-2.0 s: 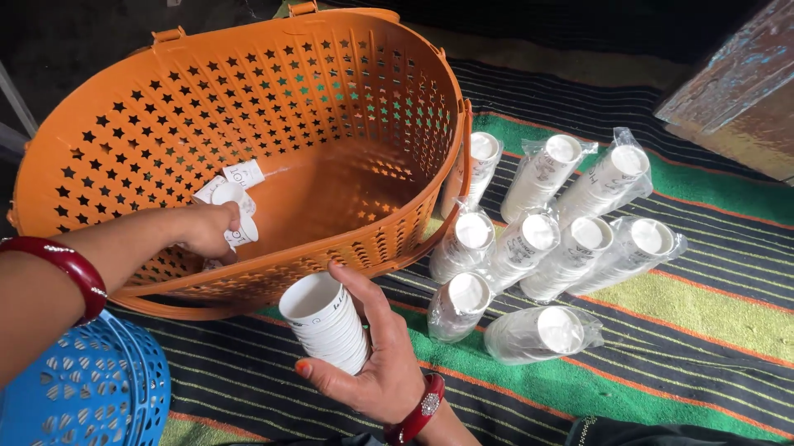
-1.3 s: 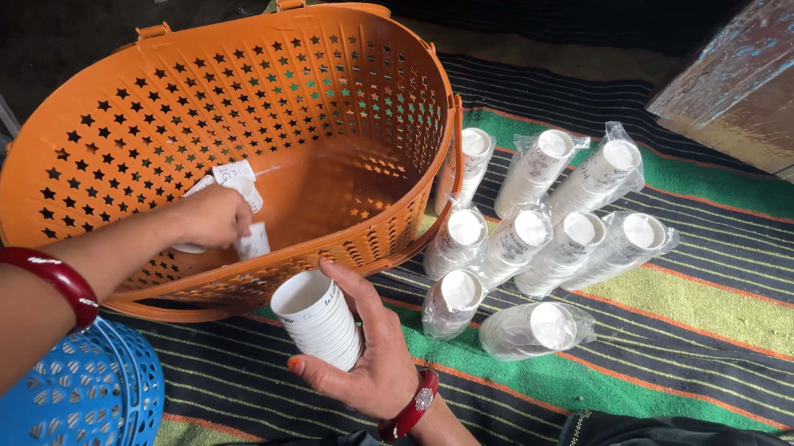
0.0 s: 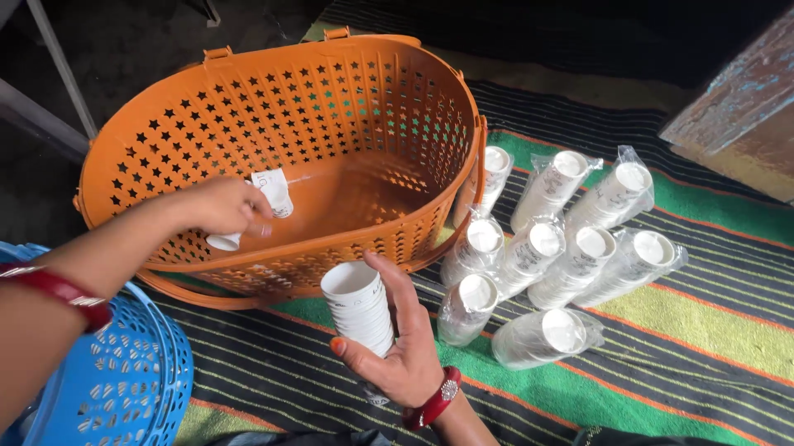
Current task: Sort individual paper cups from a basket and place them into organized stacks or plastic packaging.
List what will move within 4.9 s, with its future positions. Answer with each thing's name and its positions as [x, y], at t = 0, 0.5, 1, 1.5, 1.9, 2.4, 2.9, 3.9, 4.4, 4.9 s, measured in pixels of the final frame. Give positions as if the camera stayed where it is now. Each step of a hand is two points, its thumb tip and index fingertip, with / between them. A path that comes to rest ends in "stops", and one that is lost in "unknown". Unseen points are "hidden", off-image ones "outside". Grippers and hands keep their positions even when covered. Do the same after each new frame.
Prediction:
stack of white paper cups: [361, 310] [360, 306] [357, 308] [357, 310] [358, 311] [349, 328] [345, 320] [348, 308] [338, 314] [347, 320]
pair of white printed paper cups: hidden hidden [285, 242] [284, 229] [279, 164] [301, 261] [334, 292] hidden hidden hidden
white printed paper cup: [223, 239] [223, 239] [223, 239] [223, 239] [223, 239] [223, 239] [223, 239] [249, 249] [274, 133] [323, 278]
left hand: [266, 235]/[266, 214] [256, 271]/[272, 262] [277, 260]/[293, 217] [279, 249]/[290, 203] [268, 192]/[256, 116] [291, 293]/[297, 211] [328, 346]/[353, 272] [252, 266]/[266, 231] [279, 120]/[288, 134] [319, 259]/[329, 248]
right hand: [337, 346]/[371, 256] [335, 345]/[373, 254] [332, 347]/[367, 254] [333, 348]/[368, 256] [331, 350]/[369, 255] [322, 365]/[359, 260] [324, 367]/[361, 259] [336, 358]/[359, 255] [328, 363]/[356, 259] [328, 366]/[366, 260]

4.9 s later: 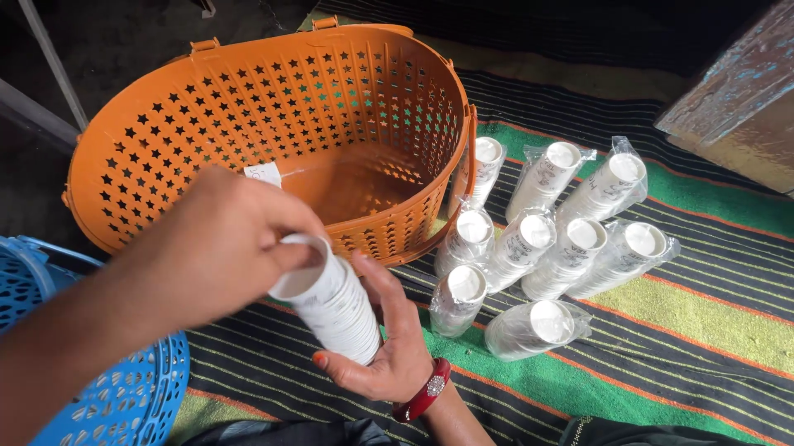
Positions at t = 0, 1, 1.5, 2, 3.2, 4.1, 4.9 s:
stack of white paper cups: [341, 316] [345, 290] [343, 295] [323, 339] [321, 333] [327, 330] [328, 312]
white printed paper cup: [277, 192] [283, 189] [284, 163] [190, 330] [203, 282] [250, 307] hidden
white printed paper cup: [262, 175] [275, 149] [282, 136] [161, 268] hidden hidden hidden
left hand: [310, 256]/[321, 244] [290, 206]/[282, 159] [276, 175]/[291, 142] [208, 373]/[171, 292] [159, 340]/[110, 297] [230, 344]/[174, 283] [309, 360]/[259, 262]
right hand: [323, 362]/[360, 256] [334, 342]/[364, 247] [332, 347]/[362, 250] [323, 395]/[324, 290] [331, 380]/[321, 289] [327, 377]/[323, 284] [330, 372]/[332, 264]

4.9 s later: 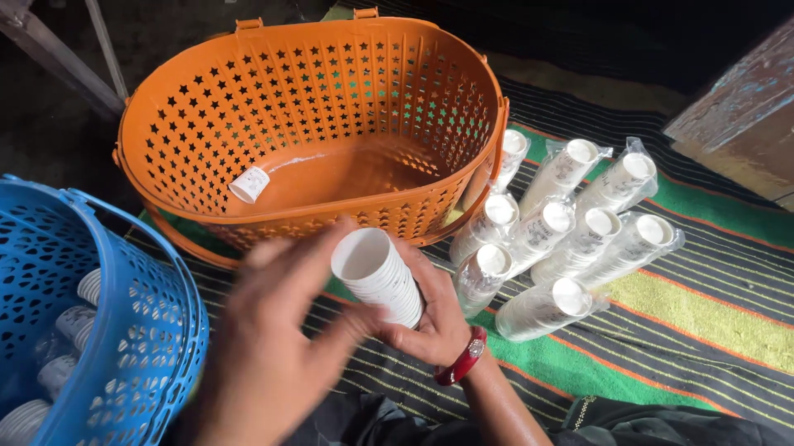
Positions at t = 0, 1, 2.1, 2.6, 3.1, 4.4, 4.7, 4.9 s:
stack of white paper cups: [380, 280] [375, 273] [379, 289] [380, 327] [415, 352] [401, 334] [400, 339] [411, 339]
white printed paper cup: [249, 185] [244, 196] [265, 80] [278, 306] [353, 312] hidden hidden hidden
left hand: [387, 309]/[344, 221] [261, 208]/[270, 179] [278, 112]/[241, 48] [309, 332]/[251, 298] [370, 336]/[342, 284] [271, 328]/[262, 324] [8, 357]/outside outside/[52, 427]
right hand: [382, 333]/[383, 238] [383, 324]/[378, 240] [379, 342]/[374, 254] [379, 386]/[377, 283] [410, 395]/[405, 309] [393, 354]/[412, 306] [387, 354]/[409, 296] [394, 361]/[417, 294]

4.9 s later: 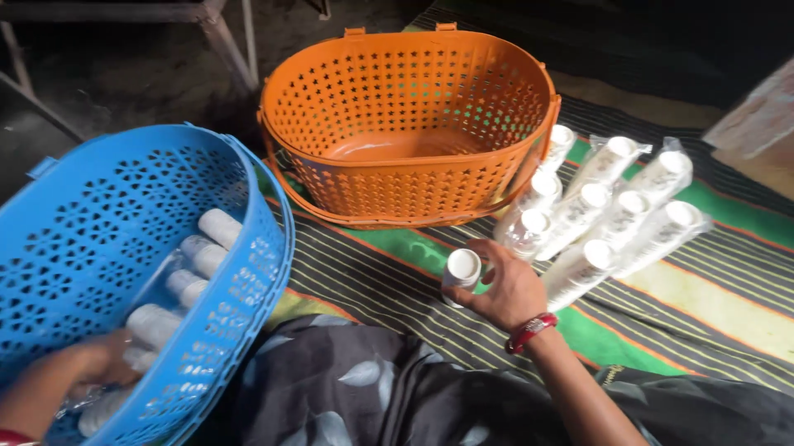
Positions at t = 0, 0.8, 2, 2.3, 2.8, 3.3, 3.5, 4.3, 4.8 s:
clear plastic sleeve: [93, 394] [432, 221] [498, 214] [497, 211] [438, 272] [507, 323] [605, 327] [553, 317] [507, 312]
left hand: [130, 384]/[129, 340] [405, 291]/[389, 220] [397, 263]/[375, 225] [390, 260]/[374, 219] [310, 288]/[329, 269] [399, 250]/[421, 247] [457, 269]/[466, 275] [437, 254]/[441, 260] [429, 260]/[435, 267]
right hand: [444, 293]/[466, 246] [527, 226]/[499, 207] [629, 211]/[644, 207] [626, 208]/[633, 200] [576, 226]/[555, 229] [505, 248]/[483, 248] [487, 256]/[470, 257] [480, 249]/[483, 249] [468, 271]/[469, 266]

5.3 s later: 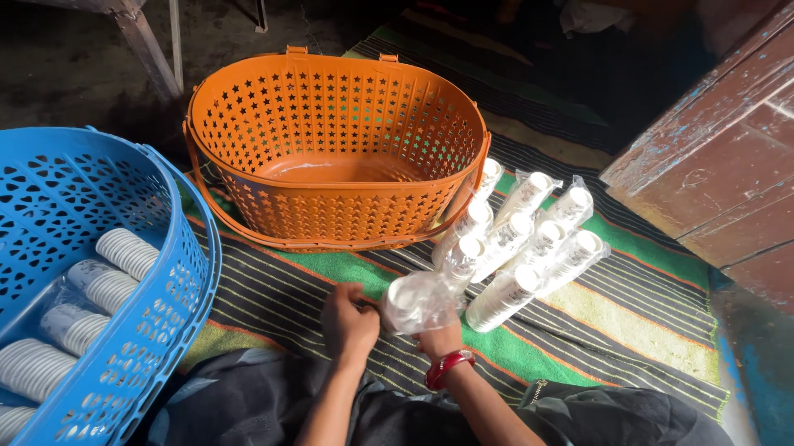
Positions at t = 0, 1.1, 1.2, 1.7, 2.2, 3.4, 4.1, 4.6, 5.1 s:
stack of white paper cups: [407, 306] [405, 296] [404, 295] [386, 275] [393, 306] [423, 318] [417, 313] [409, 317] [406, 323]
clear plastic sleeve: [422, 304] [410, 290] [406, 292] [385, 267] [377, 302] [416, 313] [414, 309] [405, 321] [396, 330]
left hand: [371, 304]/[363, 288] [396, 325]/[380, 286] [389, 324]/[370, 270] [405, 292]/[381, 270] [361, 277]/[381, 288] [415, 312]/[410, 310] [416, 327]/[411, 282] [390, 297]/[389, 294] [328, 215]/[313, 147]
right hand: [421, 309]/[419, 304] [379, 315]/[393, 290] [380, 316]/[391, 295] [387, 324]/[396, 288] [398, 333]/[411, 280] [425, 339]/[423, 296] [427, 301]/[427, 281] [415, 304]/[423, 282] [386, 351]/[398, 313]

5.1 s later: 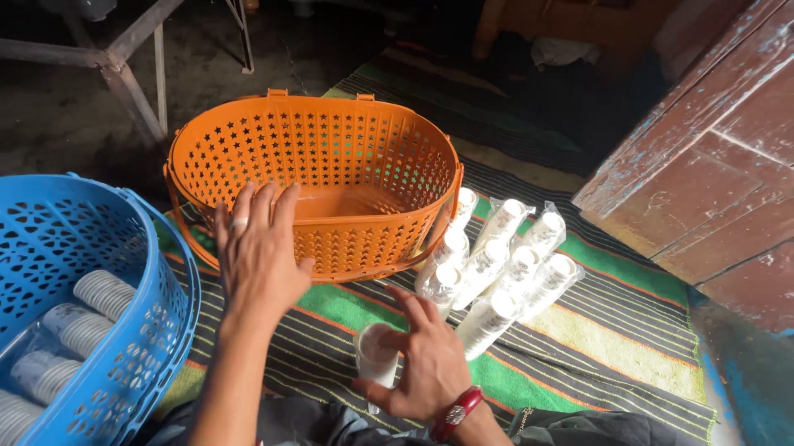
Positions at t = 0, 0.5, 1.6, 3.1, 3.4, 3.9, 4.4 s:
stack of white paper cups: [377, 359] [363, 359] [373, 344] [363, 327] [365, 316] [373, 301] [408, 287]
orange plastic basket: [314, 188] [316, 186] [356, 120] [383, 132] stops
blue plastic basket with cup stacks: [87, 312] [87, 312] [87, 312] [87, 312] [141, 272] [107, 301] [8, 380]
clear plastic sleeve: [377, 364] [363, 362] [373, 346] [363, 329] [366, 320] [370, 307] [401, 294]
left hand: [310, 253]/[294, 190] [308, 223]/[304, 193] [361, 149]/[359, 132] [273, 193]/[210, 162] [157, 352]/[139, 330] [118, 431]/[112, 414] [173, 384]/[174, 370]
right hand: [367, 386]/[378, 347] [349, 384]/[362, 352] [367, 368]/[371, 328] [362, 361]/[368, 310] [363, 335]/[370, 293] [360, 327]/[385, 274] [385, 311]/[446, 248]

